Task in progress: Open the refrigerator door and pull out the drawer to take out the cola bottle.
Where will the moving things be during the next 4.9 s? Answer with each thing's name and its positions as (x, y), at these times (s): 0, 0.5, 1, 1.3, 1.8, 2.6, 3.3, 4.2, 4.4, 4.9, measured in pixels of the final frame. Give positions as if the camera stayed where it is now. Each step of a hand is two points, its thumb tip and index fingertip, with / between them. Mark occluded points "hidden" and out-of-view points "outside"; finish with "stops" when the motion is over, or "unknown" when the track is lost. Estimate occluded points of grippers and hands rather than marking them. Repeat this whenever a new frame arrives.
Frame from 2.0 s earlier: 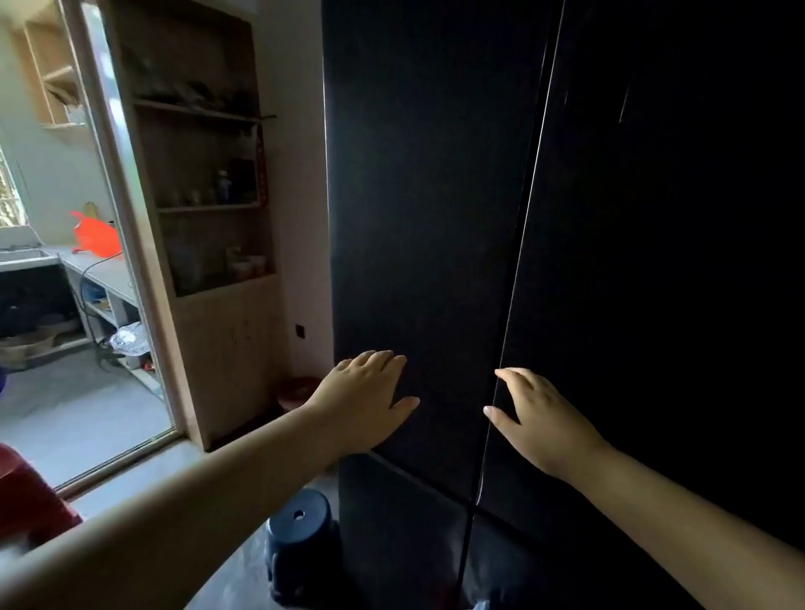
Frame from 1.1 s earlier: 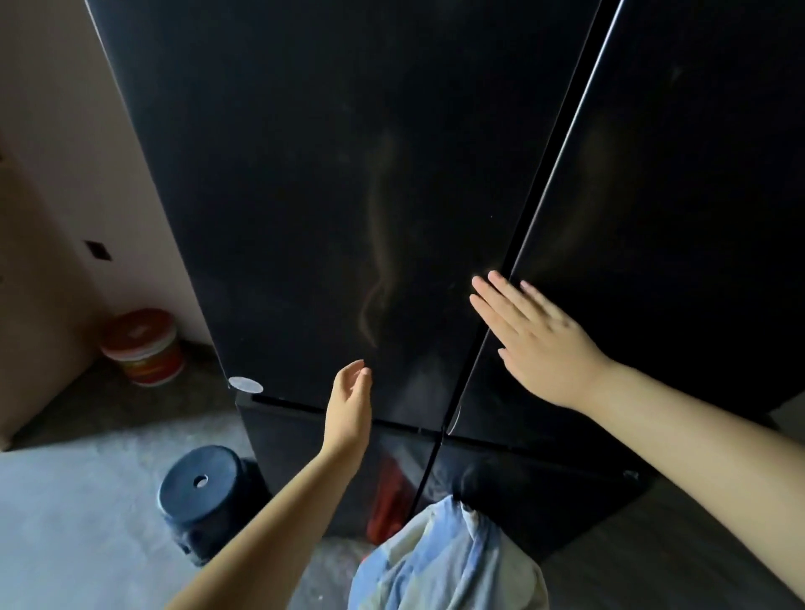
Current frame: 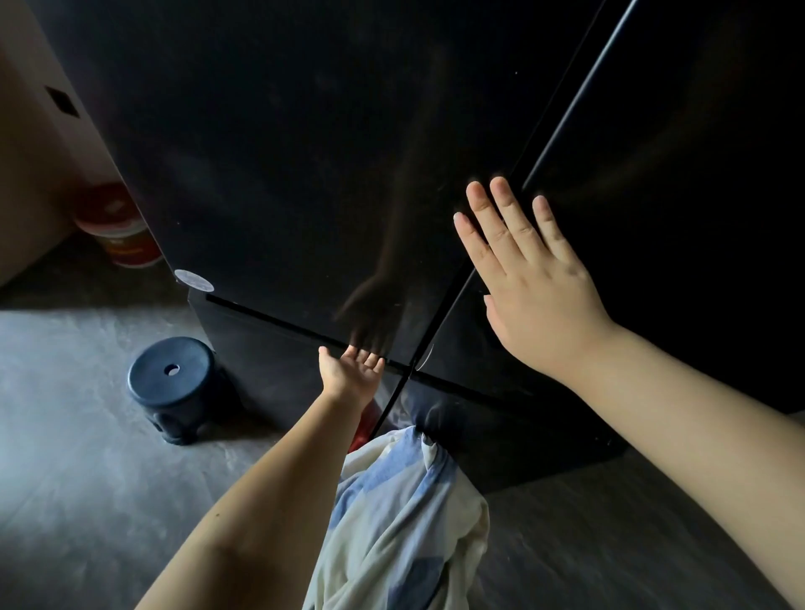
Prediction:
black refrigerator door: (308, 157) (273, 141) (256, 149) (264, 144) (255, 45) outside (110, 7) outside outside outside
left hand: (330, 343)/(368, 340) (323, 343)/(361, 350) (309, 350)/(351, 365) (314, 343)/(355, 365) (303, 222)/(311, 221) (440, 230)/(533, 178) (181, 423)/(257, 354) outside outside (3, 535)/outside
right hand: (490, 280)/(469, 204) (457, 304)/(463, 205) (449, 329)/(450, 230) (446, 324)/(493, 247) (418, 333)/(470, 252) (395, 348)/(465, 264) (333, 420)/(379, 340) (148, 529)/(83, 473) (134, 490)/(100, 416) (71, 450)/(9, 378)

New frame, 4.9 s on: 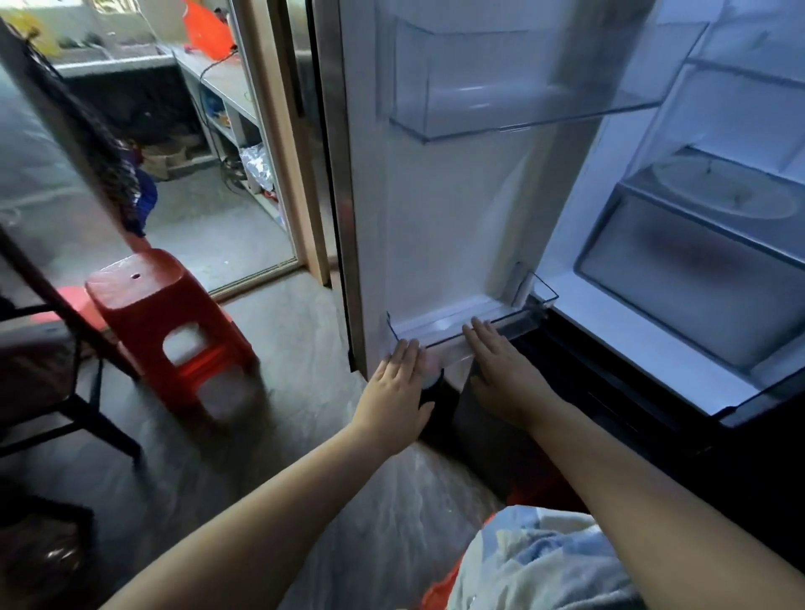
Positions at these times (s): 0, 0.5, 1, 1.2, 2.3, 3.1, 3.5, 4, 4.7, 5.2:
black refrigerator door: (459, 189) (451, 160) (453, 177) (462, 182) stops
clear plastic fridge drawer: (689, 283) (689, 283) (689, 283) (689, 283) (689, 283) (677, 282) (666, 291) (660, 296) stops
cola bottle with red label: hidden hidden hidden hidden hidden (676, 260) (676, 260) (676, 260) (676, 260) (638, 288)
left hand: (433, 395)/(420, 341) (373, 331)/(366, 280) (373, 329)/(369, 275) (395, 321)/(402, 274) (640, 209)/(637, 240) (603, 226)/(634, 246) (584, 239)/(610, 264) (579, 245)/(601, 272) (635, 244)/(639, 229) (630, 247)/(628, 245)
right hand: (474, 368)/(468, 317) (439, 327)/(433, 280) (437, 329)/(432, 281) (439, 323)/(436, 279) (763, 268)/(745, 272) (767, 306)/(740, 293) (745, 329)/(719, 317) (735, 342)/(710, 329) (700, 264)/(709, 257) (633, 310)/(654, 271)

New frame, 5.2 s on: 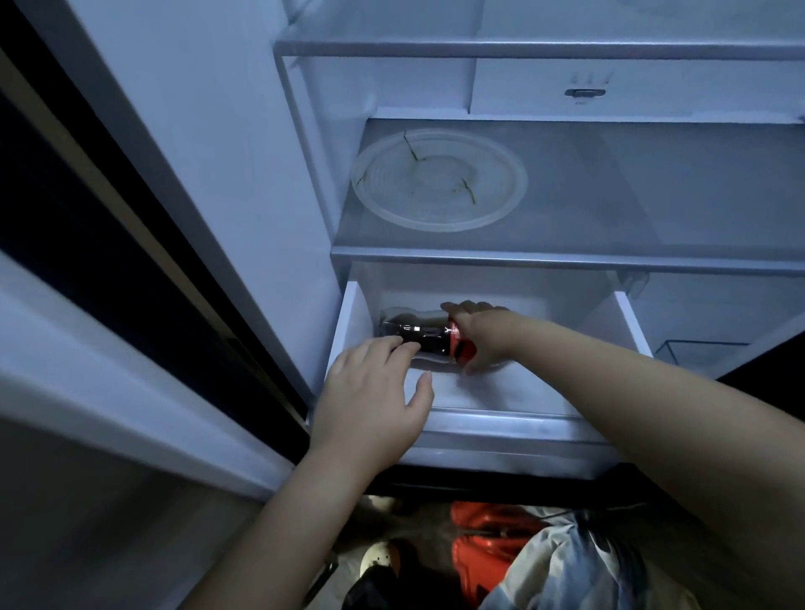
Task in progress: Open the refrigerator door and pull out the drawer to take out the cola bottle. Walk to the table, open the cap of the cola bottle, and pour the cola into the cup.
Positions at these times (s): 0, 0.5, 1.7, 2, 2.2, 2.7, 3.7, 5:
cola bottle with red label: (443, 337) (450, 338) (572, 418) (564, 417) (549, 444) outside hidden hidden
left hand: (421, 371)/(410, 341) (421, 371)/(414, 349) (495, 459)/(537, 354) (486, 447)/(506, 364) (468, 474)/(482, 397) outside unknown
right hand: (459, 377)/(442, 301) (464, 364)/(452, 308) (586, 487)/(570, 357) (585, 500)/(589, 352) (598, 530)/(598, 385) outside unknown

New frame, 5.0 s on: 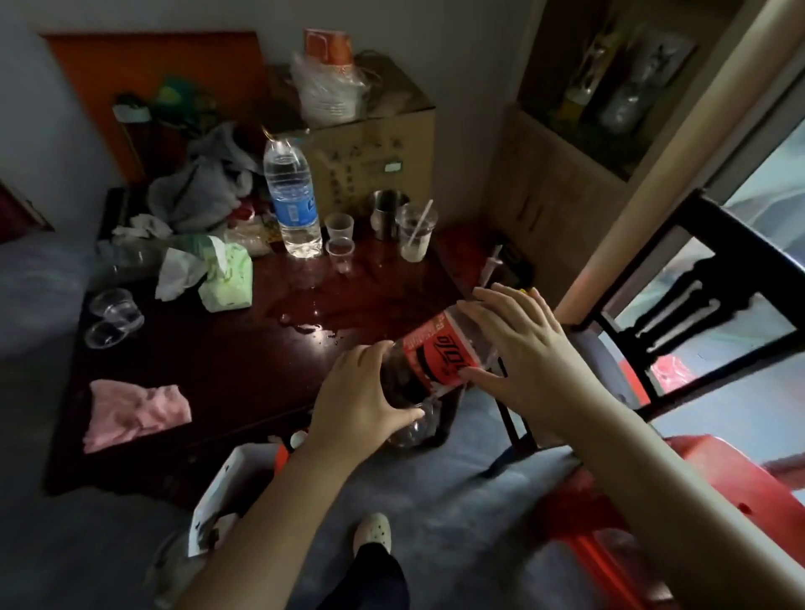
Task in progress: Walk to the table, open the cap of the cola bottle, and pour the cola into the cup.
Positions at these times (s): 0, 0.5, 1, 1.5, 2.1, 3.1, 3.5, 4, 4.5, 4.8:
cola bottle with red label: (434, 355) (366, 269) (343, 238) (332, 228) (320, 228) (323, 217) (320, 212) (314, 210) stops
yellow bottle cap: hidden hidden (378, 188) (362, 176) (354, 178) (364, 171) (365, 165) (353, 153) stops
left hand: (426, 409)/(396, 344) (363, 319)/(337, 277) (347, 282)/(315, 249) (333, 270)/(312, 252) (322, 271)/(301, 248) (316, 260)/(296, 229) (318, 257)/(301, 229) (314, 257)/(304, 232) (308, 261)/(294, 233) (309, 261)/(295, 236)
right hand: (458, 371)/(461, 301) (386, 253)/(382, 215) (376, 177)/(378, 181) (357, 173)/(366, 176) (342, 164)/(357, 178) (346, 155)/(367, 168) (351, 148)/(366, 159) (356, 164)/(343, 133) (350, 158)/(340, 152) (348, 137)/(344, 141)

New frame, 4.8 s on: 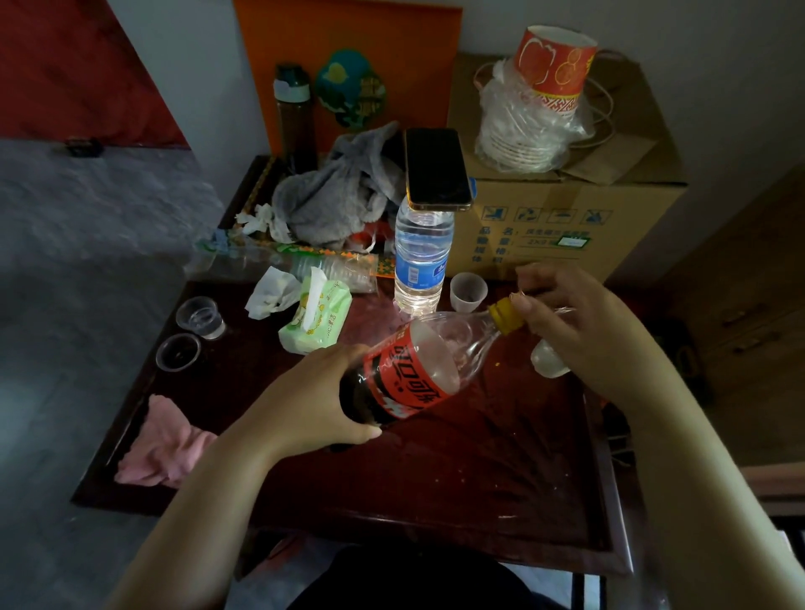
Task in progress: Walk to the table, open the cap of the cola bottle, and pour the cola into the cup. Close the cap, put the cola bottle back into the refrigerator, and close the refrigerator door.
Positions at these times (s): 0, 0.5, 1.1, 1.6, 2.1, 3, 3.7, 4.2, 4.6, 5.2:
cola bottle with red label: (407, 370) (408, 373) (388, 359) (398, 349) (396, 349) (393, 351) (388, 356) (402, 356) (376, 402) (128, 593)
yellow bottle cap: (507, 314) (509, 324) (532, 366) (547, 386) (558, 394) (558, 396) (548, 391) (521, 295) (448, 316) (122, 535)
left hand: (384, 431)/(384, 371) (384, 432)/(382, 372) (370, 420)/(354, 371) (379, 403)/(355, 347) (381, 399)/(356, 346) (376, 402)/(349, 349) (371, 413)/(345, 358) (392, 425)/(364, 365) (376, 465)/(335, 397) outside
right hand: (518, 297)/(510, 275) (506, 332)/(502, 307) (525, 377)/(516, 353) (538, 395)/(533, 372) (549, 402)/(543, 382) (550, 407)/(545, 385) (538, 400)/(535, 379) (515, 304)/(506, 281) (451, 320)/(428, 296) (148, 539)/(81, 529)

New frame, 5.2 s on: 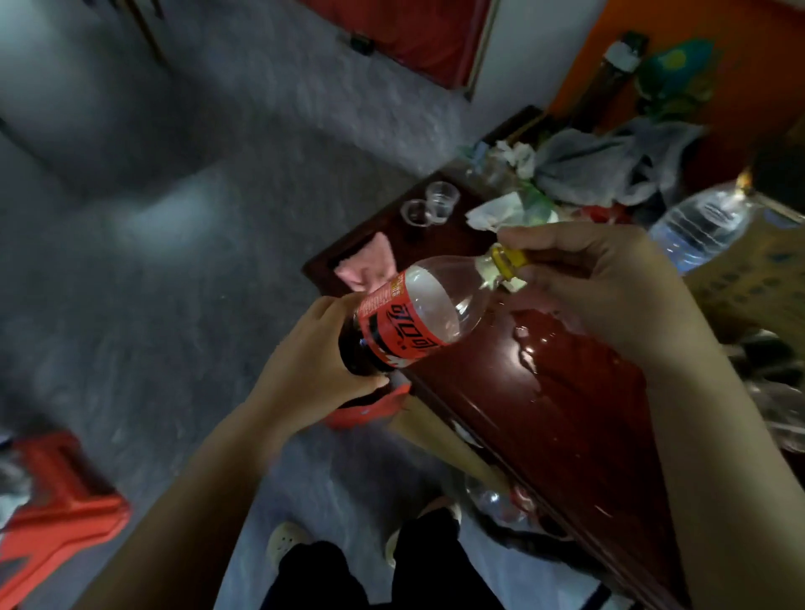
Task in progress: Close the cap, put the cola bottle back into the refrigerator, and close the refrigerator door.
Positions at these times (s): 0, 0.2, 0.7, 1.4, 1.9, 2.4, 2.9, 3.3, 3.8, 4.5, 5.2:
cola bottle with red label: (409, 317) (224, 332) outside hidden hidden hidden hidden hidden hidden hidden hidden
yellow bottle cap: (511, 258) (290, 253) outside hidden hidden hidden hidden hidden hidden hidden hidden
left hand: (387, 379)/(374, 302) (208, 410)/(198, 329) outside unknown
right hand: (515, 273)/(501, 236) (306, 277)/(270, 229) outside unknown

